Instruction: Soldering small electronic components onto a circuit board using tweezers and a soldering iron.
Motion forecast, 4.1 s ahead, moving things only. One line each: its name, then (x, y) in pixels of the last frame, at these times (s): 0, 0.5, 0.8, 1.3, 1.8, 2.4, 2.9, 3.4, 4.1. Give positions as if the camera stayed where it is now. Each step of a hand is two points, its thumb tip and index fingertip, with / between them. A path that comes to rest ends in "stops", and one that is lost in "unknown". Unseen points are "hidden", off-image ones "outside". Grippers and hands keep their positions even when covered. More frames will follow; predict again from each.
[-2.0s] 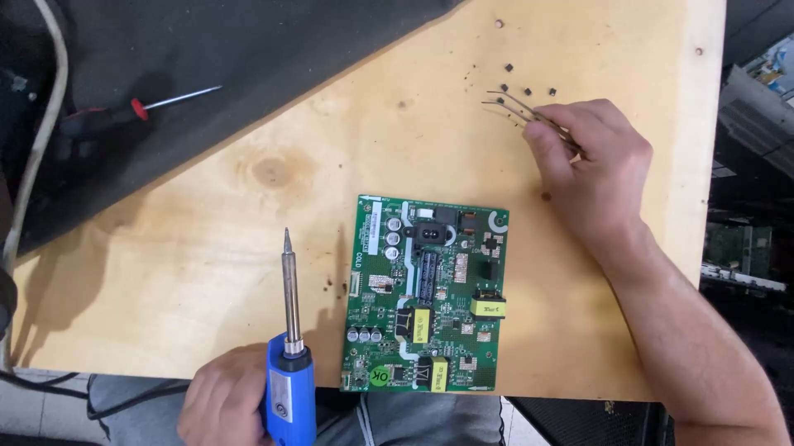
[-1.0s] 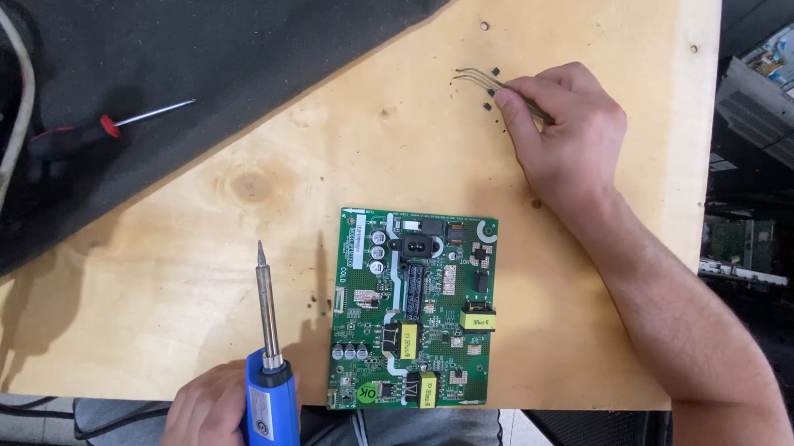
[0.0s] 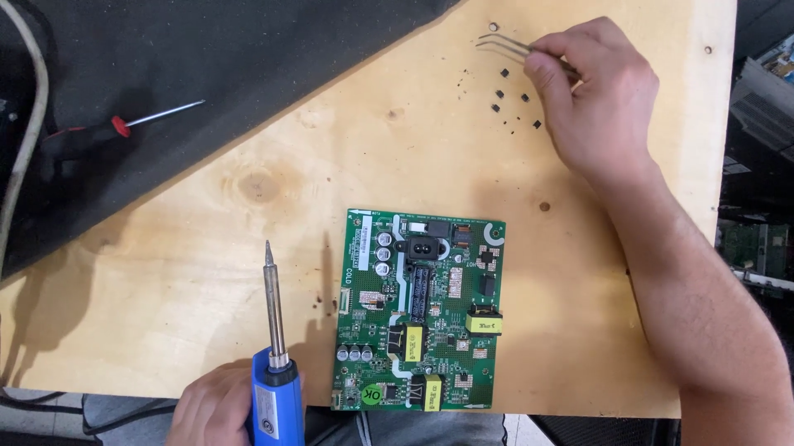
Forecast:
curved metal tweezers: (526, 52) (512, 59) (515, 63) (514, 69) (513, 70) (515, 61) (515, 73) (519, 82) (517, 85)
left hand: (298, 380)/(284, 386) (304, 385)/(280, 372) (290, 387)/(275, 402) (302, 385)/(277, 403) (300, 380)/(278, 401) (298, 381)/(283, 384) (294, 387)/(281, 385) (280, 387)/(277, 376) (293, 385)/(279, 376)
right hand: (537, 55)/(534, 49) (528, 61)/(522, 58) (526, 62)/(524, 59) (523, 68)/(524, 64) (524, 69)/(522, 65) (529, 62)/(526, 57) (528, 73)/(527, 69) (527, 87)/(529, 80) (524, 90)/(523, 89)

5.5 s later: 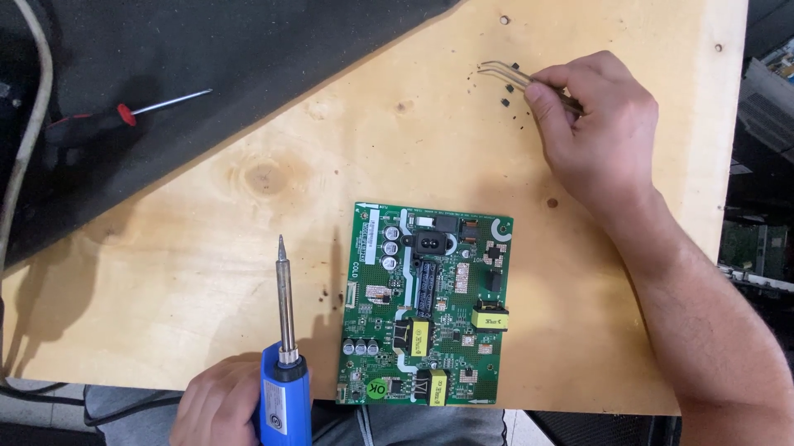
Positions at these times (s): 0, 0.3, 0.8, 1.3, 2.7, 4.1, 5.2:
curved metal tweezers: (528, 81) (529, 82) (531, 76) (524, 81) (528, 72) (490, 177) (484, 239)
left hand: (294, 375)/(287, 371) (300, 378)/(287, 372) (289, 380)/(285, 371) (296, 382)/(286, 372) (294, 380)/(284, 368) (271, 388)/(275, 369) (275, 384)/(276, 367)
right hand: (536, 87)/(537, 82) (538, 87)/(537, 84) (543, 81)/(541, 81) (533, 87)/(532, 81) (542, 76)/(539, 72) (510, 183)/(509, 182) (502, 240)/(500, 237)

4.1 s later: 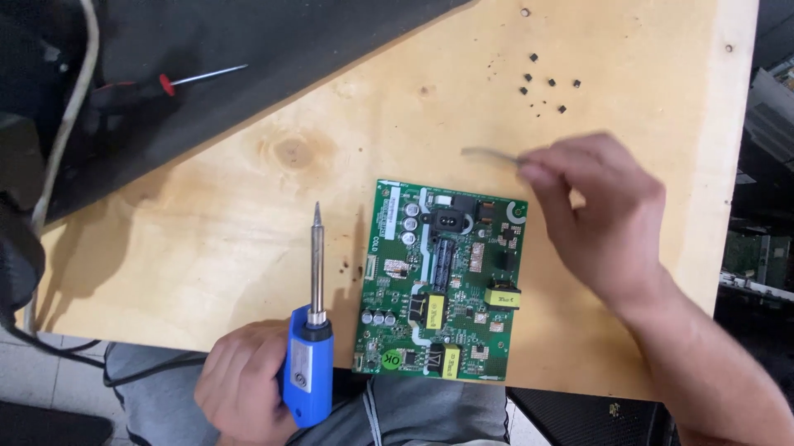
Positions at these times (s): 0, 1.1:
curved metal tweezers: (509, 157) (499, 218)
right hand: (528, 163)/(527, 162) (517, 219)/(516, 217)

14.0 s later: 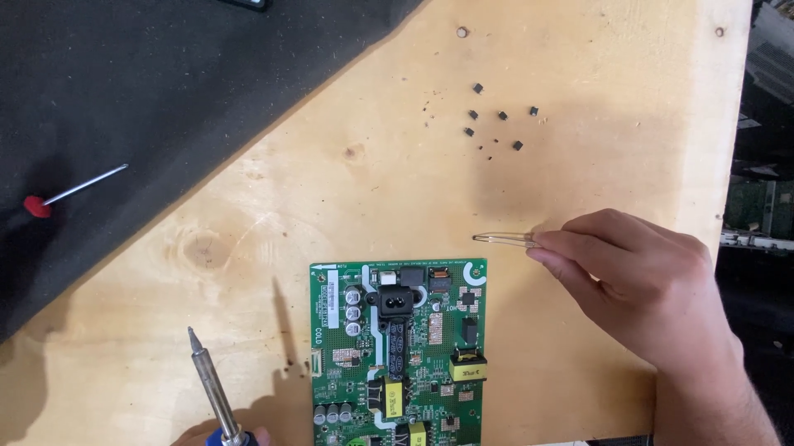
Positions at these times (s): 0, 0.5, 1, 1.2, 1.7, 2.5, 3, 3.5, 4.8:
blue soldering iron: hidden hidden (242, 433) (255, 426) outside outside outside outside outside
curved metal tweezers: (521, 239) (519, 240) (471, 293) (441, 323) (410, 350) stops
right hand: (540, 247)/(543, 242) (539, 247)/(542, 245) (496, 300)/(498, 294) (460, 336)/(466, 326) (427, 362)/(430, 353) stops

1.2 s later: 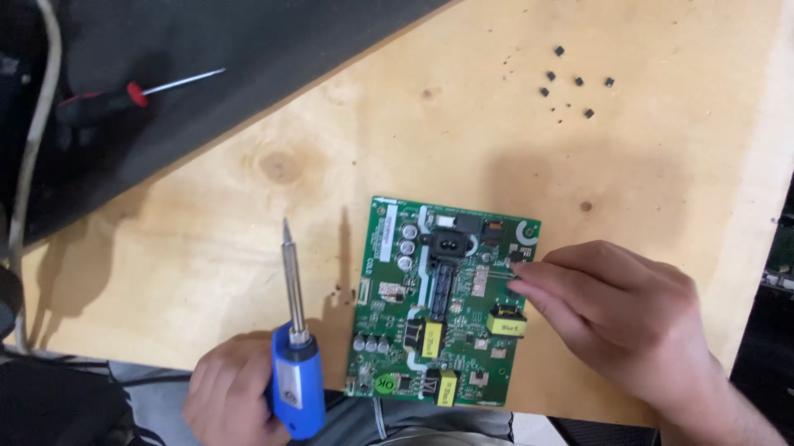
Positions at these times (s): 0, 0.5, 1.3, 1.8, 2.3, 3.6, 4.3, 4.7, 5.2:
blue soldering iron: (298, 347) (304, 386) (328, 397) (328, 398) (334, 399) (365, 394) stops
curved metal tweezers: (499, 270) (462, 294) stops
left hand: (282, 359)/(288, 344) outside/(292, 379) outside/(310, 401) outside/(311, 395) outside/(318, 400) outside/(345, 394) outside/(340, 395) stops
right hand: (516, 285)/(525, 275) (479, 306)/(483, 298) (479, 299)/(483, 293) (480, 301)/(484, 293) (478, 302)/(482, 294) (479, 302)/(482, 293) (485, 302)/(487, 290) stops

